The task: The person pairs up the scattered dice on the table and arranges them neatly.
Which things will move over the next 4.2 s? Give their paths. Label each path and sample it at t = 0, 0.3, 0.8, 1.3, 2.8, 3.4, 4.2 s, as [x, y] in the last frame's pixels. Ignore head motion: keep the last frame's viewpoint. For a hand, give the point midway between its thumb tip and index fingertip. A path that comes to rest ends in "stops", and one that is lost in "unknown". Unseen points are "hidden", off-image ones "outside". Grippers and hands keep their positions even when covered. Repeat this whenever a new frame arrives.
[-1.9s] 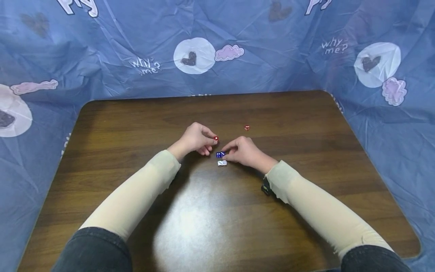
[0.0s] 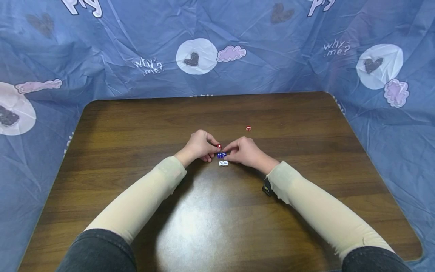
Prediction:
red die: [249, 128] [249, 128] [249, 128] [249, 128] [249, 129] [240, 138] [226, 146]
right hand: [221, 156] [222, 155] [230, 145] [243, 131] [244, 131] [236, 139] [223, 147]

